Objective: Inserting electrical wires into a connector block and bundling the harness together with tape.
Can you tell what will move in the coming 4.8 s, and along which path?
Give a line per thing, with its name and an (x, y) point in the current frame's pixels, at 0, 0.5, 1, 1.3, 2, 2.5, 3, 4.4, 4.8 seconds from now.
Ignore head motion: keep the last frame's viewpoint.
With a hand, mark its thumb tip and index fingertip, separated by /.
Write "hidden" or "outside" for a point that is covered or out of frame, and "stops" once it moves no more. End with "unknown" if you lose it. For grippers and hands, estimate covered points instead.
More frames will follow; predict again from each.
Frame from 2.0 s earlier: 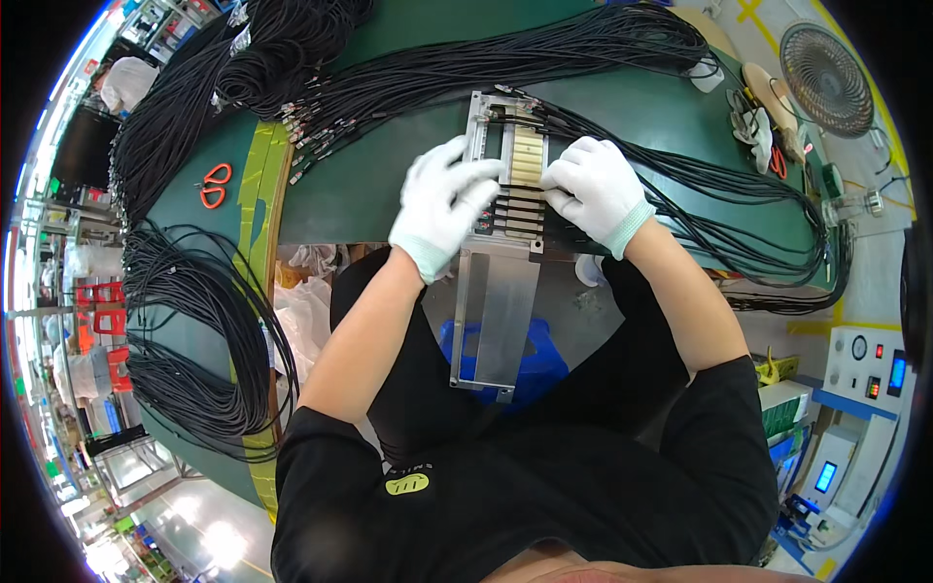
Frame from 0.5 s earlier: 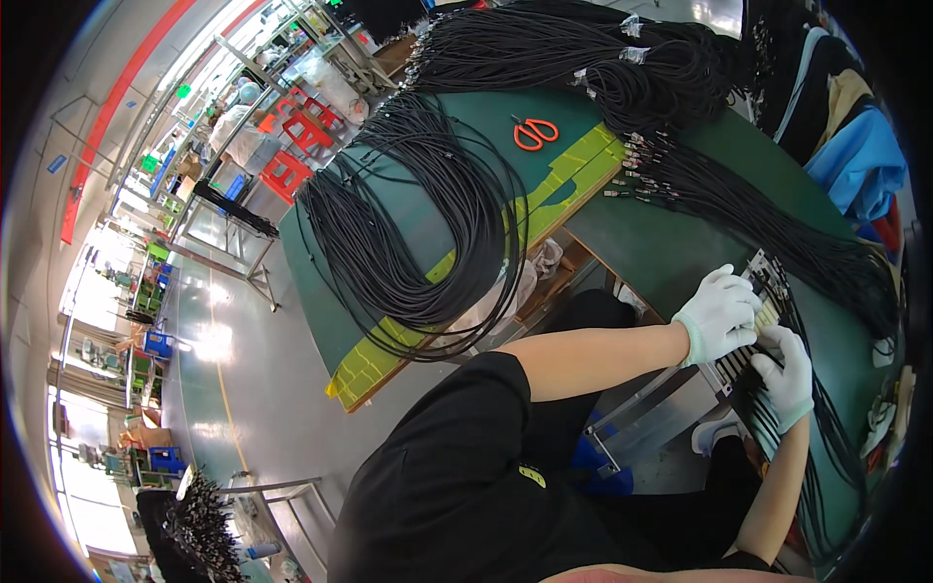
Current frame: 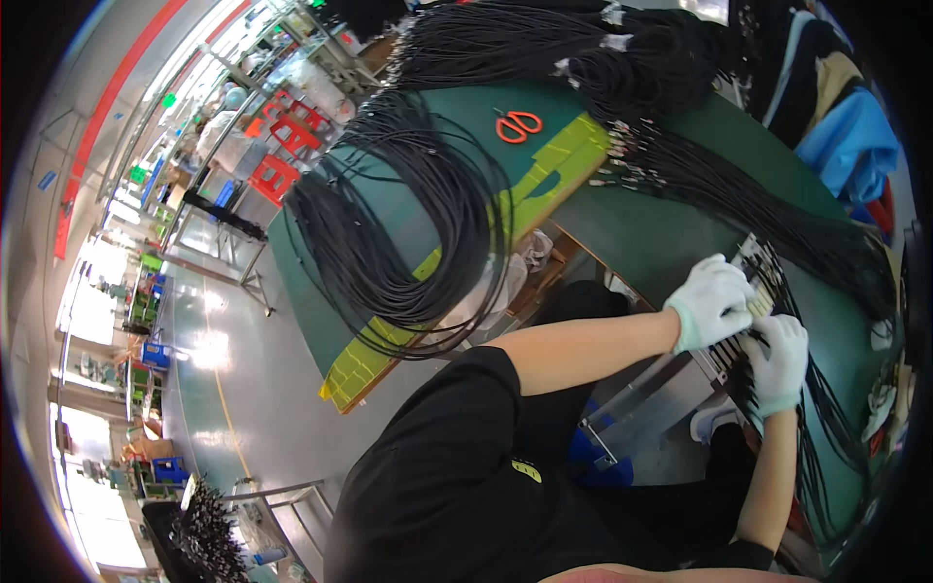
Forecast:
left hand: (743, 324)/(733, 317) (717, 283)/(711, 280) (709, 274)/(712, 272) (709, 274)/(712, 274) (725, 321)/(733, 302) (732, 297)/(724, 290) (724, 295)/(718, 289) (711, 269)/(712, 268) (725, 333)/(738, 306)
right hand: (750, 342)/(759, 326) (757, 331)/(759, 333) (752, 321)/(755, 328) (749, 322)/(751, 329) (759, 297)/(764, 299) (720, 313)/(732, 299) (726, 316)/(733, 306) (755, 322)/(758, 324) (762, 304)/(777, 299)

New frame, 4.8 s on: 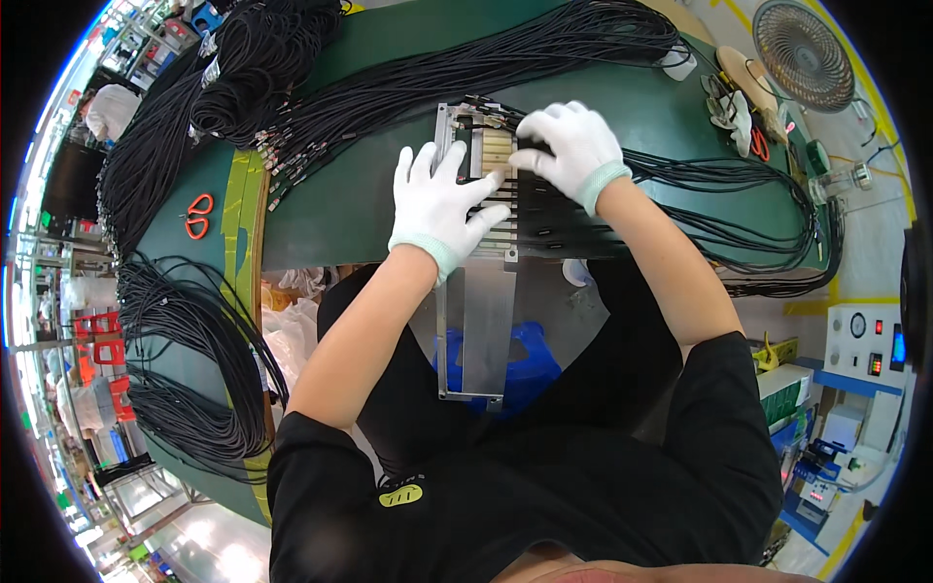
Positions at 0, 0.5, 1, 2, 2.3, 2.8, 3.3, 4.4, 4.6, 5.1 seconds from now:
left hand: (499, 211)/(494, 176) (459, 163)/(455, 167) (439, 163)/(432, 162) (497, 193)/(500, 170) (465, 157)/(455, 148) (454, 168)/(446, 180) (433, 152)/(437, 147) (475, 159)/(462, 153) (466, 158)/(458, 158) (435, 148)/(431, 148)
right hand: (515, 154)/(530, 135) (519, 162)/(524, 154) (525, 169)/(529, 160) (540, 132)/(549, 125) (536, 133)/(542, 129) (517, 172)/(517, 163) (526, 151)/(528, 149) (517, 157)/(521, 146) (500, 169)/(501, 153) (532, 144)/(535, 144)

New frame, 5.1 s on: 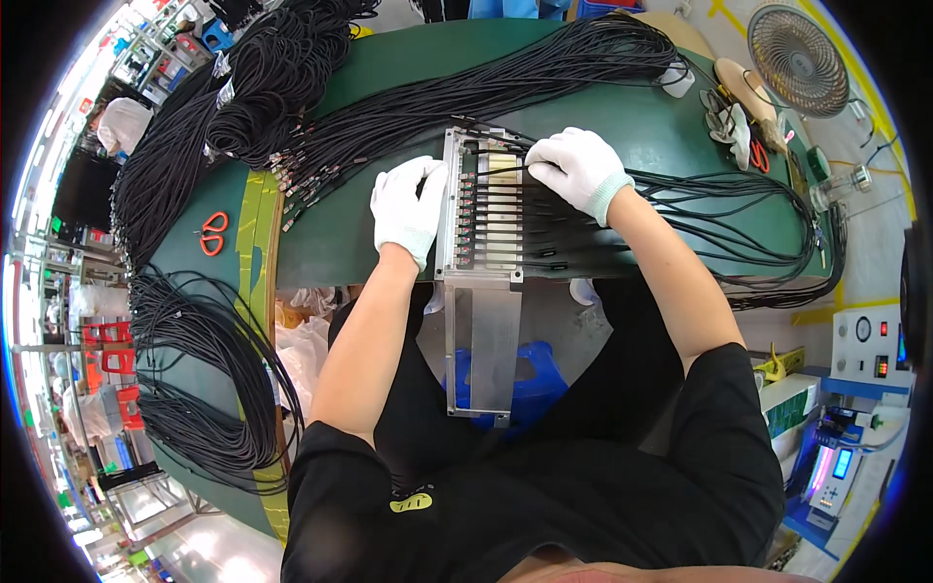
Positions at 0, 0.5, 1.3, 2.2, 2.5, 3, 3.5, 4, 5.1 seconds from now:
left hand: (441, 173)/(437, 172) (500, 209)/(495, 175) (470, 172)/(455, 156) (480, 176)/(471, 173) (446, 161)/(440, 165) (441, 167)/(441, 162) (493, 195)/(492, 170) (492, 194)/(490, 171) (447, 151)/(437, 154)
right hand: (535, 167)/(537, 166) (527, 164)/(534, 158) (544, 149)/(549, 146) (504, 187)/(506, 174) (522, 165)/(527, 159) (528, 161)/(532, 156) (523, 154)/(530, 147) (529, 146)/(534, 140) (517, 158)/(521, 156)

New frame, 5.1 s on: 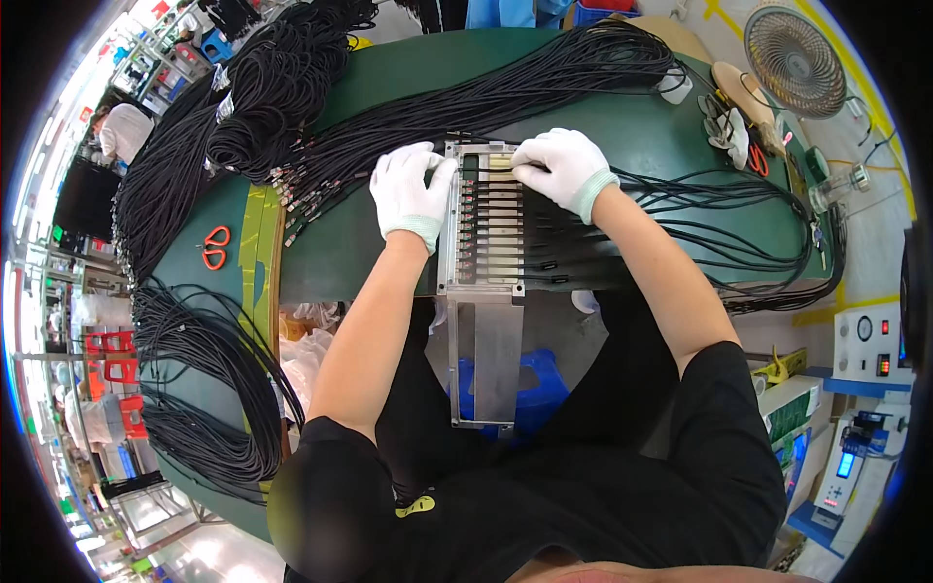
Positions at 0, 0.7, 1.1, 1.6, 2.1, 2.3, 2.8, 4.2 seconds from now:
left hand: (450, 164)/(440, 167) (500, 195)/(494, 165) (480, 182)/(475, 166) (476, 174)/(469, 168) (450, 168)/(445, 161) (450, 169)/(446, 162) (506, 191)/(501, 162) (442, 154)/(435, 149)
right hand: (520, 170)/(524, 168) (523, 165)/(529, 160) (544, 138)/(548, 134) (496, 181)/(498, 164) (531, 155)/(533, 154) (534, 155)/(535, 154) (534, 146)/(543, 138) (526, 149)/(529, 146)

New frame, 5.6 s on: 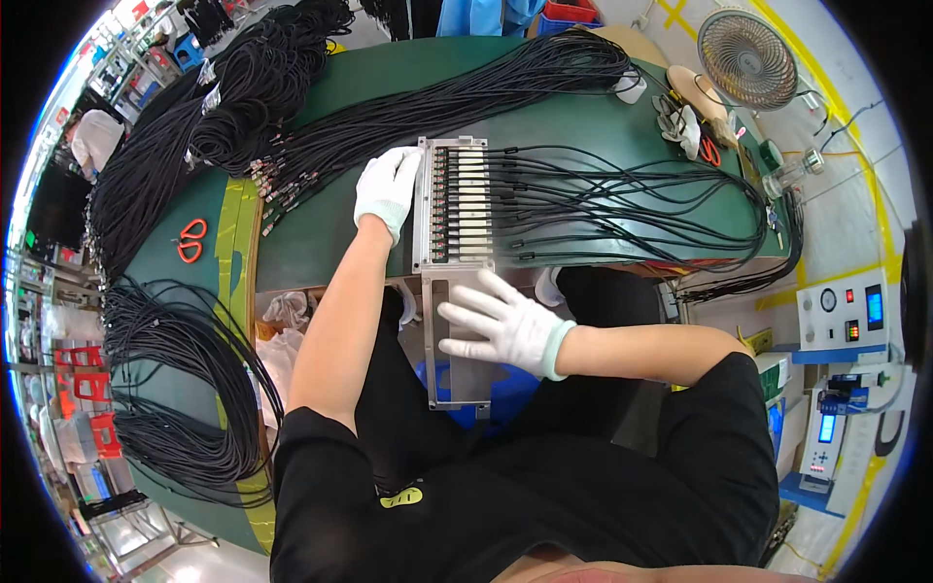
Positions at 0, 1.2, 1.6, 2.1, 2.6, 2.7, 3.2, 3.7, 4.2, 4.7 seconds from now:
metal cable jig with hinged lid: hidden (756, 474) (756, 474) (756, 474) (743, 468) (744, 459) (766, 451) (517, 163) (326, 217) (326, 217)
bunch of black cables: (649, 211) (649, 211) (649, 211) (649, 211) (649, 211) (649, 211) (649, 211) (649, 211) (649, 211) (653, 246)
bunch of black cables: hidden (662, 492) (662, 492) (694, 506) (694, 509) (695, 503) (679, 504) (481, 425) (338, 387) (369, 427)
left hand: (413, 157)/(416, 155) (421, 157)/(440, 153) (525, 191)/(541, 188) (669, 473)/(692, 450) (702, 517)/(690, 523) (701, 507)/(689, 514) (696, 521)/(687, 525) (503, 435)/(525, 405) (344, 375)/(358, 354) (350, 390)/(315, 349)
right hand: (487, 340)/(440, 337) (646, 337)/(631, 326) (642, 532)/(635, 525) (714, 505)/(706, 481) (753, 510)/(741, 511) (755, 484)/(740, 491) (786, 488)/(783, 477) (613, 153)/(600, 127) (436, 142)/(450, 122) (641, 265)/(640, 226)

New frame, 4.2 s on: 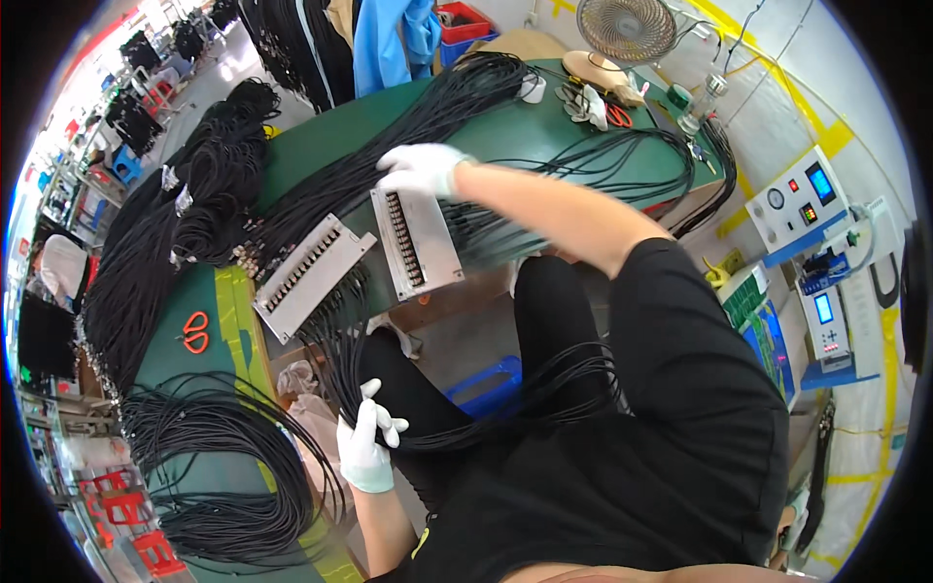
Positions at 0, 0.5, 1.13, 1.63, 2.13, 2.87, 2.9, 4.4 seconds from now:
metal cable jig with hinged lid: (417, 240) (417, 240) (417, 240) (420, 237) (452, 251) (781, 365) (781, 379) (762, 368)
bunch of black cables: (590, 172) (595, 215) (572, 198) (566, 266) (576, 324) (716, 401) (715, 410) (676, 419)
bunch of black cables: (364, 415) (402, 434) stops
left hand: (366, 403)/(373, 385) (376, 409)/(337, 383) (517, 177)/(579, 157) (561, 240)/(586, 237) (589, 312)/(611, 317) (718, 413)/(719, 405) (716, 421)/(718, 413) (681, 435)/(690, 420)
right hand: (385, 188)/(391, 168) (589, 235)/(576, 203) (573, 203)/(546, 176) (400, 196)/(411, 171) (459, 200)/(479, 207) (804, 395)/(795, 394) (799, 401)/(789, 401) (730, 468)/(757, 445)

